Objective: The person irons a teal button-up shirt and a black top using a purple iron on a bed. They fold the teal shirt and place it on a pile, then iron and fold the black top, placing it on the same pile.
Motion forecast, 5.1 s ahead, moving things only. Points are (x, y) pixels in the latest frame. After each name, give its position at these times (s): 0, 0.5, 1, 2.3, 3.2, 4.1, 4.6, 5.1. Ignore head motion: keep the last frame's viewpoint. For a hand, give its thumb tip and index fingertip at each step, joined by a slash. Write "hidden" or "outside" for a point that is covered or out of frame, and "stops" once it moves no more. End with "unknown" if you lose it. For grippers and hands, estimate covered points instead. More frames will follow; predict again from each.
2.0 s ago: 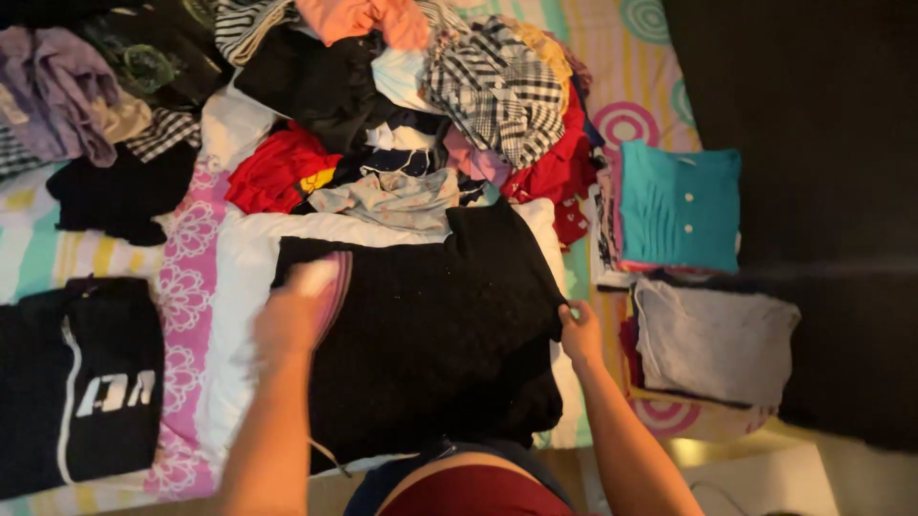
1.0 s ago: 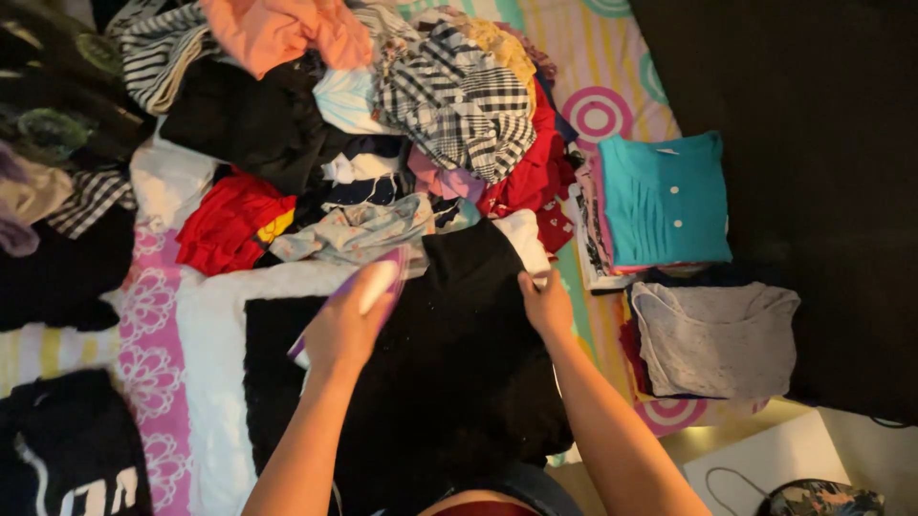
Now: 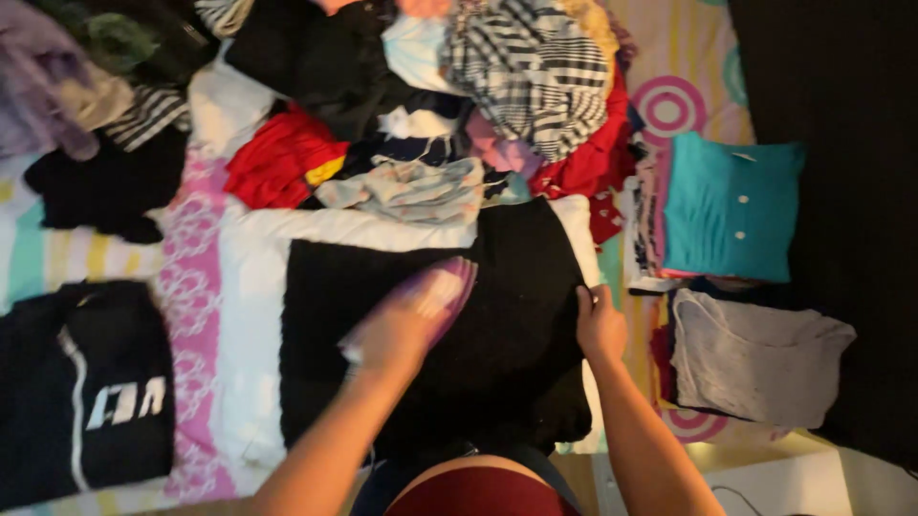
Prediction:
purple and white iron: (423, 304) (364, 320) (276, 374) (209, 321) (208, 334) stops
black top with scalloped edges: (445, 341) (445, 341) (445, 341) (445, 341) (443, 313) (419, 288) (427, 306) (413, 336)
left hand: (444, 314)/(437, 274) (406, 296)/(403, 263) (312, 325)/(305, 313) (271, 309)/(267, 309) (326, 279)/(314, 286) (185, 172)/(118, 138) (210, 321)/(199, 293) (223, 271)/(224, 259)
right hand: (578, 290)/(590, 296) (513, 321)/(526, 295) (531, 349)/(535, 307) (497, 386)/(500, 342) (602, 294)/(612, 294) (720, 151)/(752, 157) (706, 330)/(727, 321) (663, 244)/(673, 244)

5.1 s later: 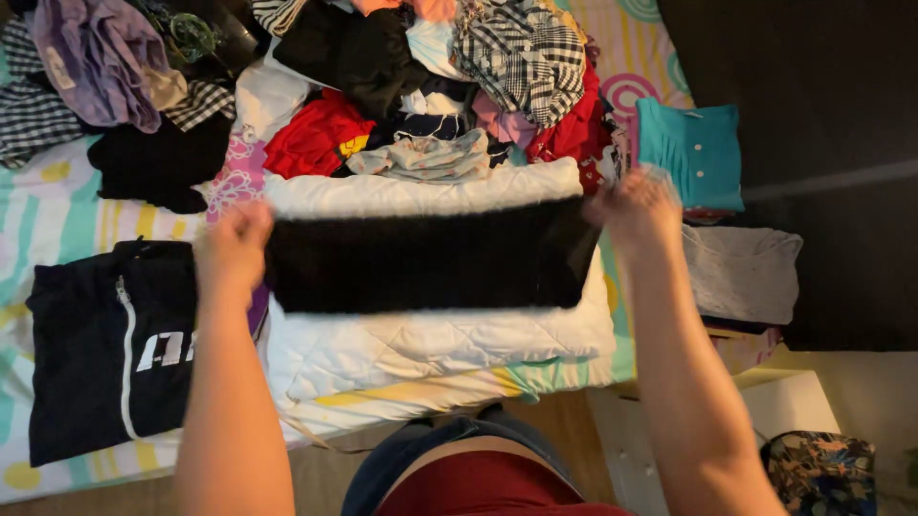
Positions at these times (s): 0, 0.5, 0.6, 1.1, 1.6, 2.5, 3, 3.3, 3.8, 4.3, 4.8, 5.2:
black top with scalloped edges: (430, 261) (434, 121) (419, 185) (426, 240) (420, 248) (407, 251) (407, 247) (417, 272) (416, 275) (414, 286) (418, 260) (422, 270)
left hand: (265, 213)/(262, 208) (214, 168)/(197, 162) (259, 239)/(246, 230) (313, 306)/(303, 267) (415, 279)/(411, 271) (462, 299)/(462, 294) (407, 269)/(409, 254) (373, 245)/(366, 221) (357, 235)/(344, 211) (319, 223)/(328, 204) (313, 215)/(306, 201) (306, 248)/(304, 233)
right hand: (624, 184)/(631, 183) (688, 148)/(686, 158) (610, 232)/(631, 233) (560, 302)/(572, 283) (530, 261)/(537, 246) (526, 312)/(521, 302) (531, 255)/(539, 242) (534, 216)/(548, 216) (536, 217)/(548, 217) (473, 179)/(483, 166) (498, 169)/(503, 159) (545, 226)/(538, 225)

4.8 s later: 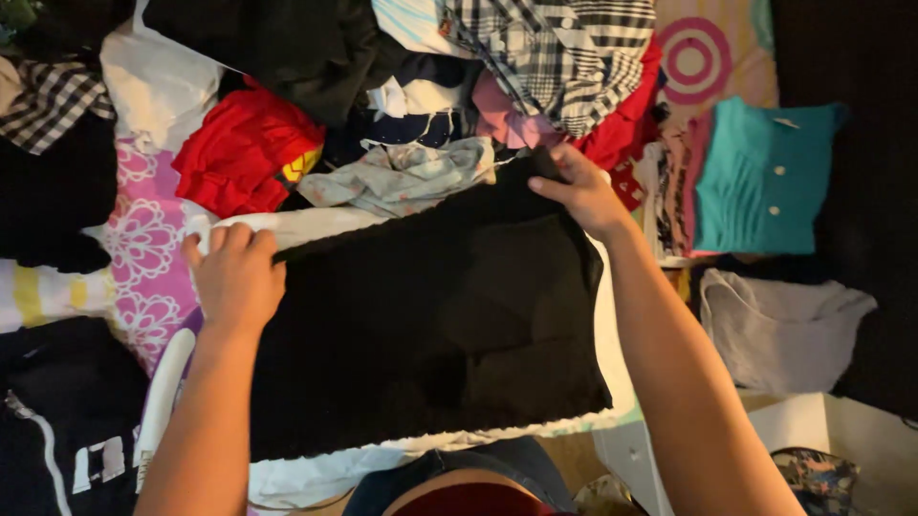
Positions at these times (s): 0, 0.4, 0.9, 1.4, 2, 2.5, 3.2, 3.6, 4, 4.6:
black top with scalloped edges: (430, 322) (439, 350) (446, 347) (454, 349) (453, 359) (426, 362) (416, 348) (453, 342) stops
left hand: (281, 264)/(268, 246) (282, 340)/(275, 327) (286, 365)/(286, 353) (287, 370)/(288, 357) (542, 359)/(531, 294) (495, 321)/(485, 282) (567, 382)/(574, 331) (408, 345)/(379, 311) (249, 368)/(197, 354) (184, 362)/(126, 336)
right hand: (534, 186)/(540, 169) (595, 273)/(585, 267) (602, 339)/(586, 320) (609, 341)/(596, 320) (591, 360)/(576, 345) (571, 271)/(564, 254) (588, 248)/(585, 235) (531, 316)/(542, 282) (492, 349)/(497, 306) (543, 356)/(555, 323)

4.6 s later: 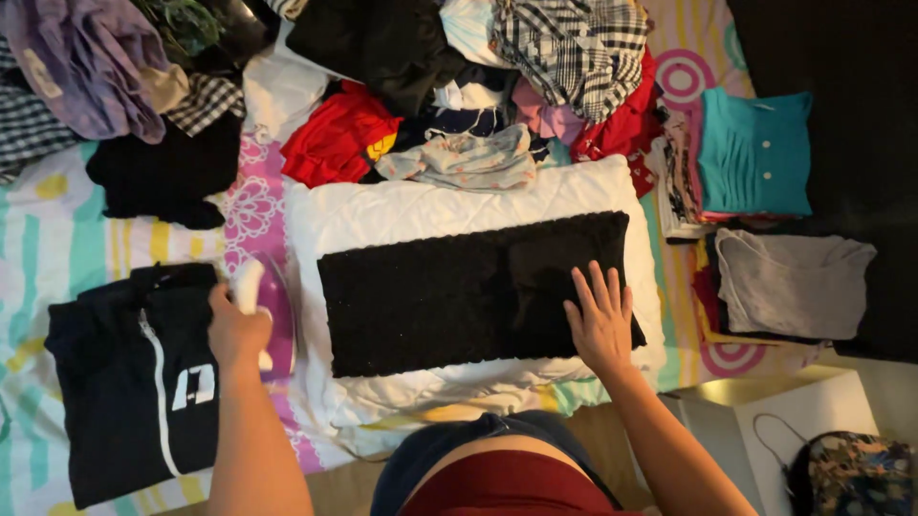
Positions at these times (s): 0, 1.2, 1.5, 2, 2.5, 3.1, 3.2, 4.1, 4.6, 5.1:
purple and white iron: (255, 312) (284, 357) (528, 272) (374, 318) (271, 337) (252, 330) stops
black top with scalloped edges: (476, 295) (476, 295) (476, 295) (476, 295) (476, 295) (462, 274) (466, 276) (520, 273) stops
left hand: (261, 310)/(221, 283) (293, 337)/(257, 319) (526, 271)/(524, 268) (371, 299)/(360, 273) (302, 320)/(291, 289) (331, 262)/(309, 273) (348, 268)/(311, 277) (433, 303)/(416, 269) (466, 333)/(479, 302) (475, 319)/(477, 305)
right hand: (566, 305)/(575, 271) (547, 302)/(560, 265) (568, 305)/(586, 272) (562, 306)/(576, 272) (548, 306)/(562, 268) (431, 307)/(429, 267) (435, 308)/(433, 273) (481, 270)/(487, 254) (499, 264)/(501, 262) (495, 274)/(498, 269)

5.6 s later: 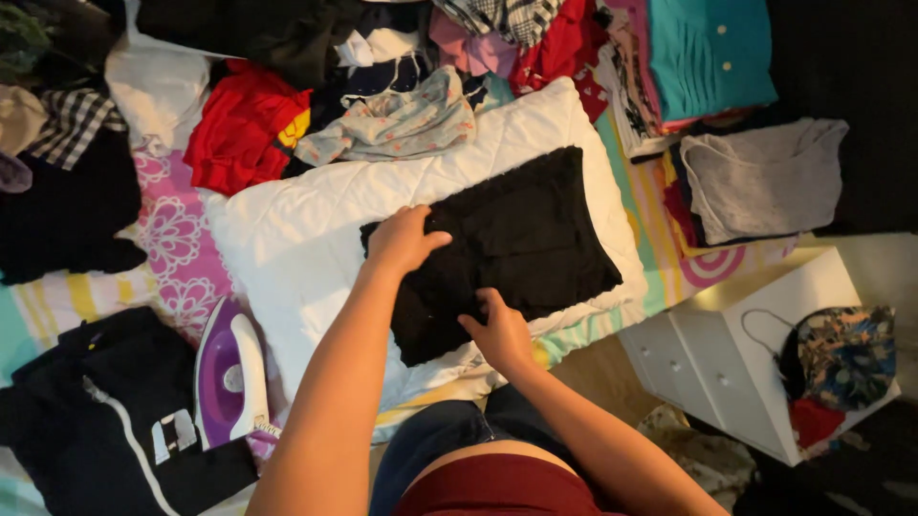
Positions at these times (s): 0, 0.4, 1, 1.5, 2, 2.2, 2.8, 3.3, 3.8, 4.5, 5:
purple and white iron: (231, 377) (231, 377) (231, 377) (231, 377) (231, 377) (231, 377) (231, 377) (231, 377) (231, 377) (231, 377) (190, 389)
black top with scalloped edges: (491, 251) (487, 250) (479, 248) (481, 249) (474, 268) (463, 275) (441, 283) (411, 257) (410, 269) (414, 252) (420, 259)
left hand: (448, 242)/(426, 212) (438, 228)/(418, 207) (406, 299)/(371, 292) (471, 282)/(450, 246) (443, 338)/(412, 316) (435, 332)/(398, 327) (419, 342)/(403, 350) (407, 320)/(380, 312) (394, 369)/(395, 338) (261, 369)/(202, 368) (210, 404)/(155, 395)
right hand: (460, 322)/(482, 295) (470, 320)/(482, 294) (428, 296)/(437, 246) (514, 223)/(479, 228) (502, 231)/(495, 218) (500, 228)/(500, 210) (437, 211)/(433, 175) (451, 211)/(417, 186) (510, 232)/(466, 235) (473, 301)/(442, 279) (364, 296)/(361, 281)

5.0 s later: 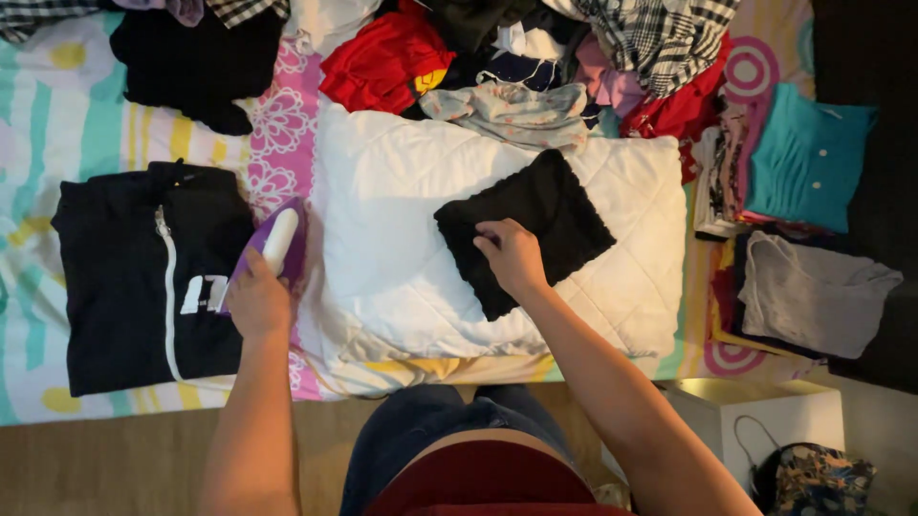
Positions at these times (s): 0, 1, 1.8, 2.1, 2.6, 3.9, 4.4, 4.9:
purple and white iron: (268, 261) (267, 265) (476, 193) (553, 263) (568, 246) (452, 233) (431, 222) (455, 230)
black top with scalloped edges: (525, 232) (525, 232) (525, 232) (525, 232) (525, 232) (525, 232) (525, 232) (543, 249)
left hand: (282, 281)/(245, 250) (283, 276)/(257, 245) (468, 204)/(446, 159) (560, 273)/(577, 230) (563, 259)/(588, 213) (458, 256)/(452, 207) (441, 246)/(426, 199) (475, 256)/(468, 243)
right hand: (479, 242)/(481, 229) (482, 235)/(484, 233) (605, 272)/(609, 282) (575, 303)/(595, 264) (567, 306)/(593, 261) (566, 226)/(568, 226) (645, 188)/(631, 209) (577, 248)/(595, 234)

